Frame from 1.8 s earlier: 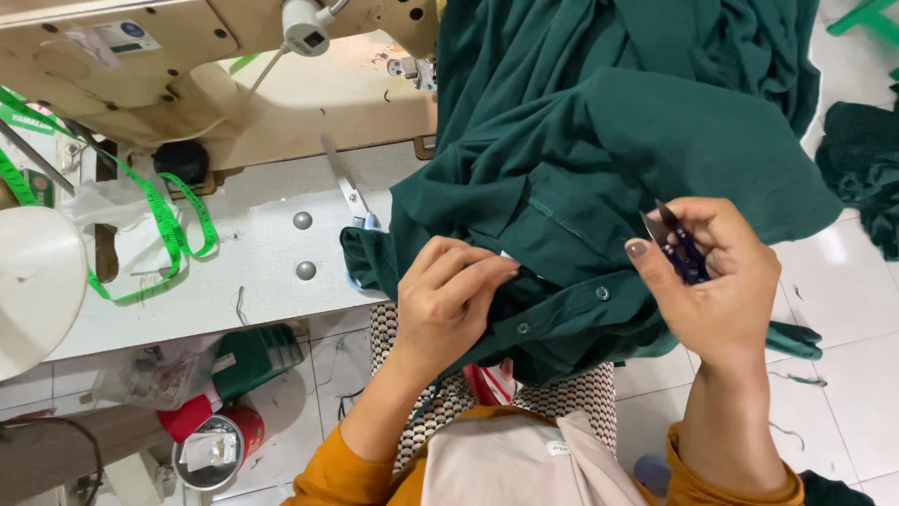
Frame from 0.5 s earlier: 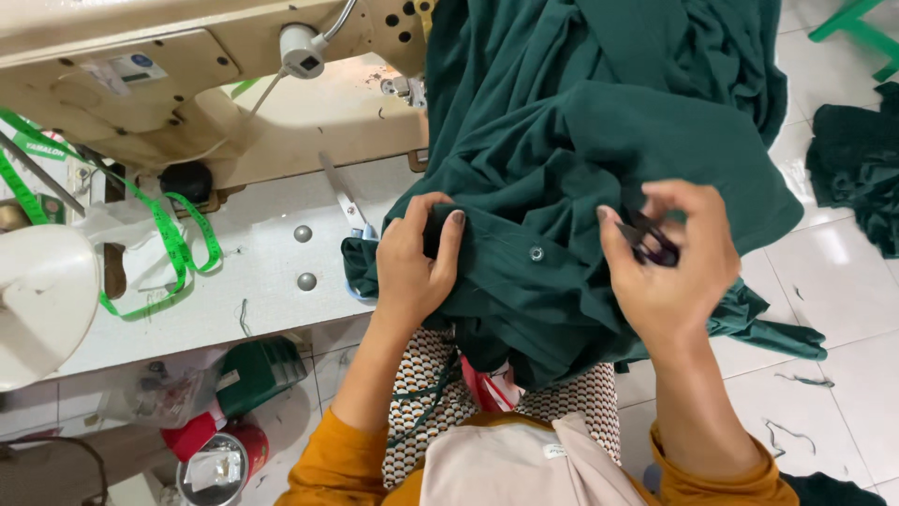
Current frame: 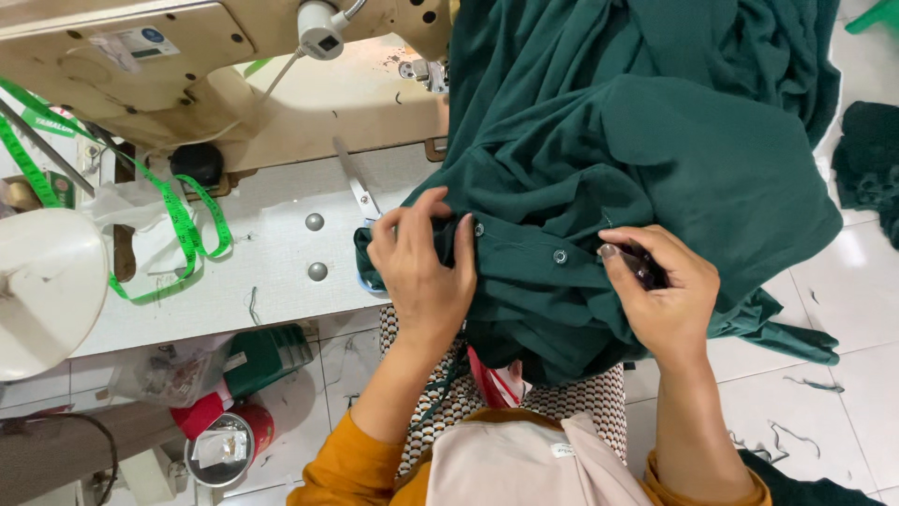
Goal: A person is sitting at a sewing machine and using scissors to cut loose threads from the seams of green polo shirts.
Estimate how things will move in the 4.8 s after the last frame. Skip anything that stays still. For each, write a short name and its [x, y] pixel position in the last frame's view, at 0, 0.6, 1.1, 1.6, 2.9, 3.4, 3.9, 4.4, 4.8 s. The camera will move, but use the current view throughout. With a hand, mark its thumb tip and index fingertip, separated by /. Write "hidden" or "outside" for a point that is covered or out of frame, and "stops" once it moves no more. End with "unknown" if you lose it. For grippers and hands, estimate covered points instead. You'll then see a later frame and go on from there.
dark blue thread snips: [639, 264] [635, 277] [636, 273] [627, 293] [572, 278] [618, 261] [640, 284] [521, 251] [484, 242]
dark green polo shirt: [604, 228] [612, 225] [610, 228] [610, 227] [613, 229] [608, 229] [582, 234] [566, 232] [564, 231]
left hand: [462, 224]/[449, 201] [545, 259]/[545, 262] [527, 251]/[543, 247] [542, 262]/[546, 259] [544, 259]/[544, 266] [439, 200]/[452, 203] [482, 259]/[457, 225] [452, 237]/[453, 233] [454, 242]/[457, 243]
right hand: [609, 254]/[603, 248] [594, 260]/[597, 246] [597, 260]/[598, 251] [592, 287]/[598, 264] [563, 291]/[564, 275] [614, 271]/[599, 265] [612, 293]/[608, 272] [504, 252]/[515, 236] [485, 259]/[494, 243]

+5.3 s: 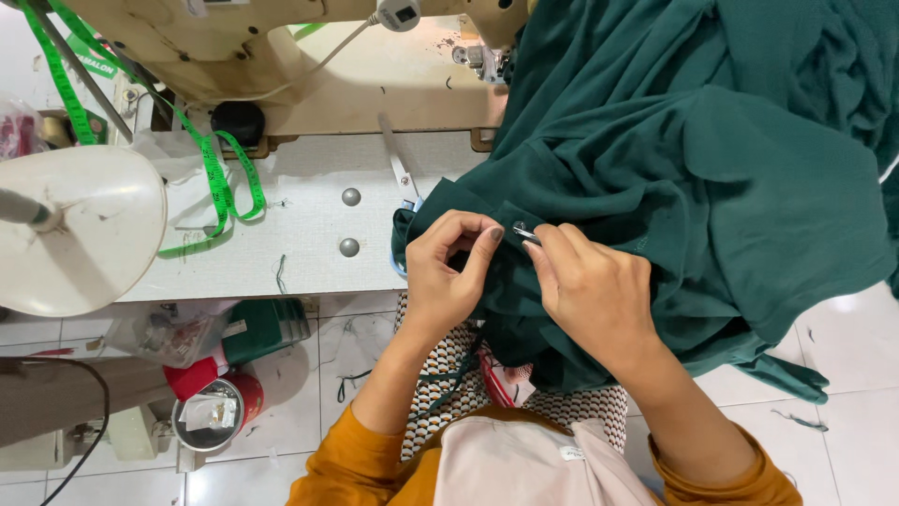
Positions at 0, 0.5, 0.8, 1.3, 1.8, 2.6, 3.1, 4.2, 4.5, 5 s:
dark blue thread snips: [530, 235] [514, 232] [511, 224] [588, 223] [685, 223] [683, 228] [602, 257] [536, 248] [535, 247] [498, 319]
dark green polo shirt: [653, 236] [653, 240] [654, 239] [646, 237] [646, 237] [653, 241] [621, 245] [600, 249] [592, 257] [564, 276]
left hand: [497, 233]/[502, 237] [486, 228]/[493, 233] [491, 232]/[497, 238] [420, 207]/[430, 212] [357, 362]/[363, 375] [482, 258]/[480, 253] [446, 266]/[453, 276] [405, 279]/[412, 280] [430, 281]/[431, 280] [407, 274]/[430, 289]
right hand: [534, 253]/[541, 244] [517, 247]/[528, 237] [513, 242]/[525, 232] [618, 248]/[606, 242] [697, 230]/[668, 236] [693, 241]/[664, 242] [579, 268]/[588, 254] [518, 247]/[524, 246] [516, 249]/[525, 242] [516, 313]/[504, 300]

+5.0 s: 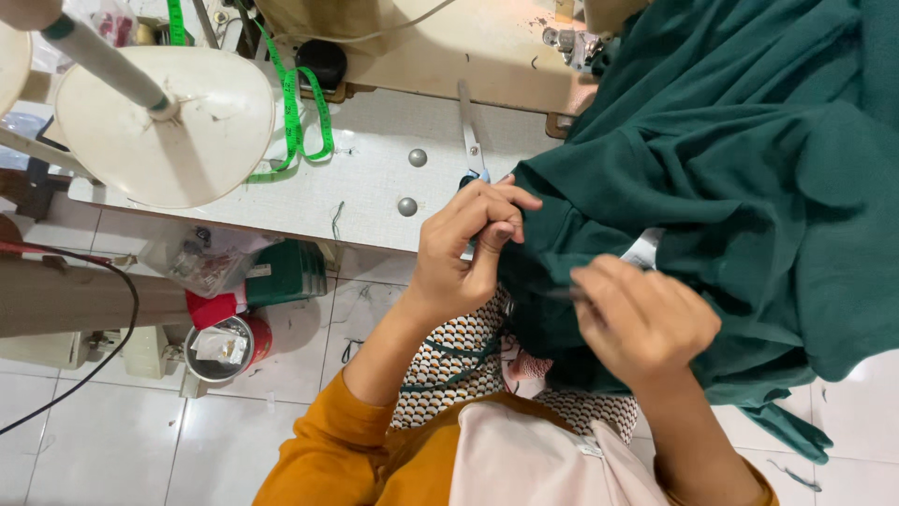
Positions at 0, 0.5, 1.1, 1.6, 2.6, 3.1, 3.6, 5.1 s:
dark blue thread snips: [570, 295] [575, 349] [553, 341] [559, 340] [648, 338] [789, 341] [797, 274] [645, 271]
dark green polo shirt: [697, 249] [652, 250] [685, 251] [690, 250] [691, 241] [728, 255] [740, 247] [739, 247]
left hand: [504, 228]/[515, 250] [471, 320]/[487, 336] [510, 361]/[519, 377] [493, 359]/[508, 373] [326, 343]/[242, 297] [485, 263]/[525, 265] [561, 206]/[551, 214] [580, 269]/[587, 270]
right hand: [594, 292]/[578, 279] [560, 357]/[568, 345] [551, 355]/[567, 351] [555, 355]/[568, 346] [619, 333]/[645, 313] [733, 309]/[746, 336] [743, 250]/[774, 276] [639, 283]/[652, 278]

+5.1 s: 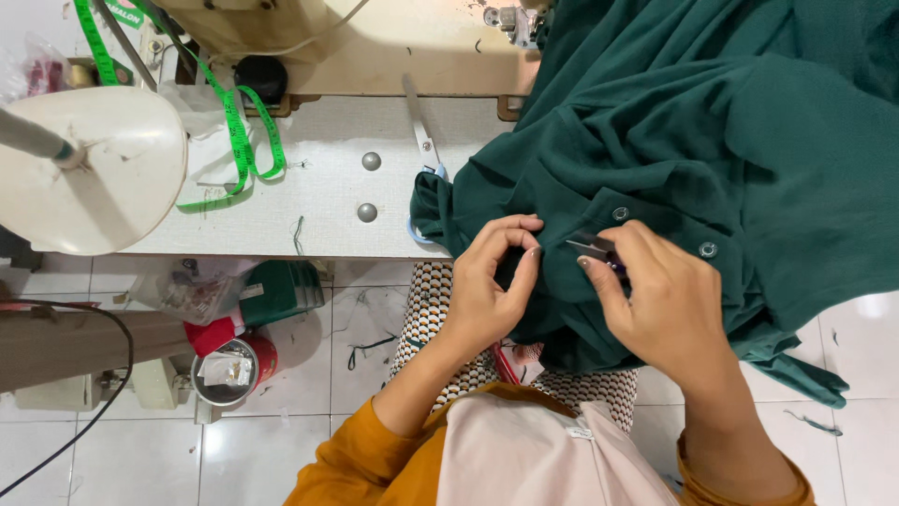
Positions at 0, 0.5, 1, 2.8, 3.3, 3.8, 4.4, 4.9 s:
dark blue thread snips: [598, 250] [562, 261] [558, 262] [697, 263] [755, 317] [791, 329] [776, 276] [708, 317]
dark green polo shirt: [671, 218] [671, 217] [673, 216] [688, 227] [694, 227] [704, 219] [686, 226] [686, 224]
left hand: [532, 257]/[539, 257] [532, 261]/[535, 262] [538, 262]/[538, 265] [471, 304]/[504, 306] [555, 187]/[555, 208] [650, 240]/[668, 213] [666, 173]/[662, 172] [671, 281]/[681, 259]
right hand: [593, 264]/[606, 256] [562, 280]/[580, 277] [562, 281]/[575, 279] [693, 260]/[714, 248] [749, 304]/[770, 317] [790, 294]/[778, 308] [734, 256]/[758, 254] [667, 299]/[670, 290]

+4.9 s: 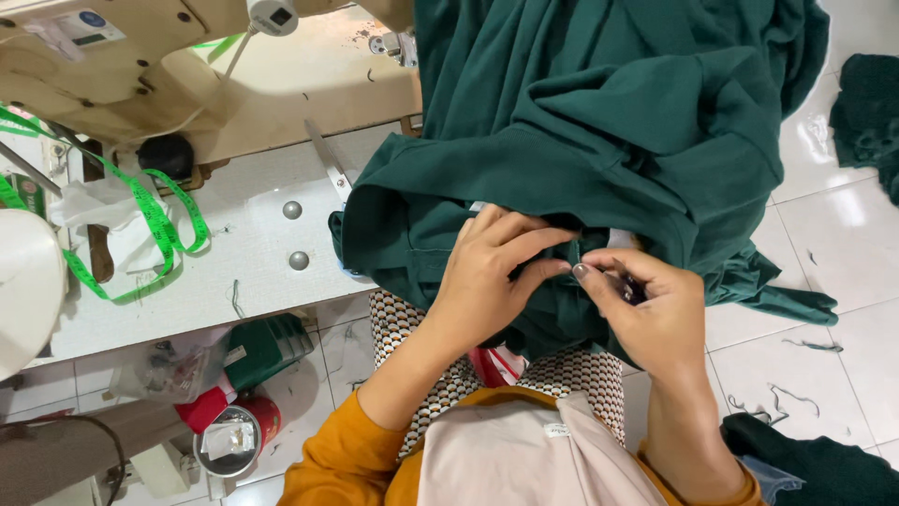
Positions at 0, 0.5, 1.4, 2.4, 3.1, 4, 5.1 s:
dark blue thread snips: [624, 285] [622, 290] [582, 269] [623, 287] [593, 276] [581, 255] [633, 332]
left hand: [570, 263]/[572, 240] [551, 249]/[551, 248] [549, 262]/[552, 262] [581, 249]/[578, 247] [567, 244]/[565, 247] [565, 252]/[564, 261] [550, 297]/[557, 294]
right hand: [585, 277]/[584, 268] [583, 272]/[592, 276] [579, 283]/[589, 282] [583, 288]/[592, 278] [577, 278]/[588, 279] [584, 265]/[585, 279] [586, 321]/[590, 314]

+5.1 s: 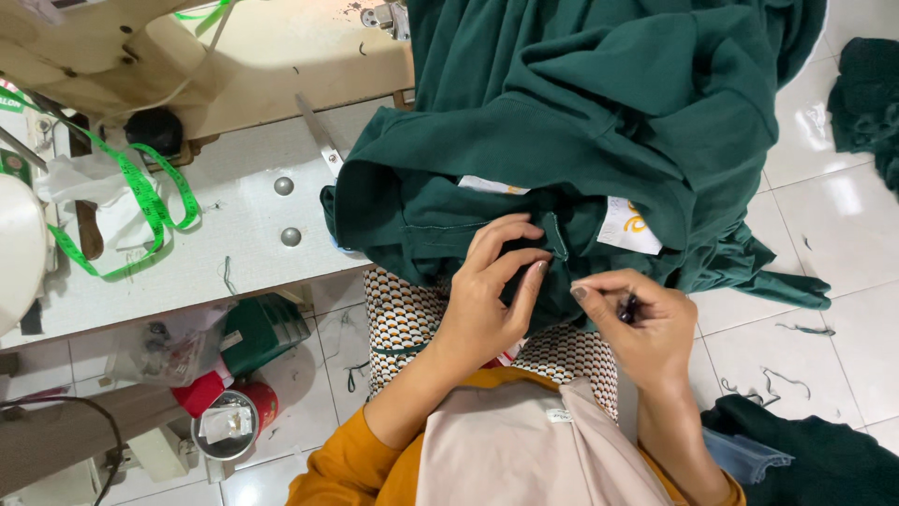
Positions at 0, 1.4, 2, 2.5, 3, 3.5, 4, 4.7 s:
dark blue thread snips: [627, 306] [608, 326] [571, 293] [567, 277] [615, 281] [601, 310] [597, 307] [567, 289]
left hand: [543, 269]/[550, 266] [546, 266]/[551, 266] [539, 271]/[537, 270] [533, 281]/[533, 289] [550, 299]/[547, 295] [546, 292]/[553, 287] [544, 301]/[546, 294] [537, 314]/[540, 311]
right hand: [580, 296]/[584, 289] [558, 312]/[559, 308] [560, 292]/[564, 294] [571, 285]/[574, 309] [569, 280]/[578, 275] [563, 297]/[567, 294] [576, 301]/[581, 304] [562, 299]/[577, 309]

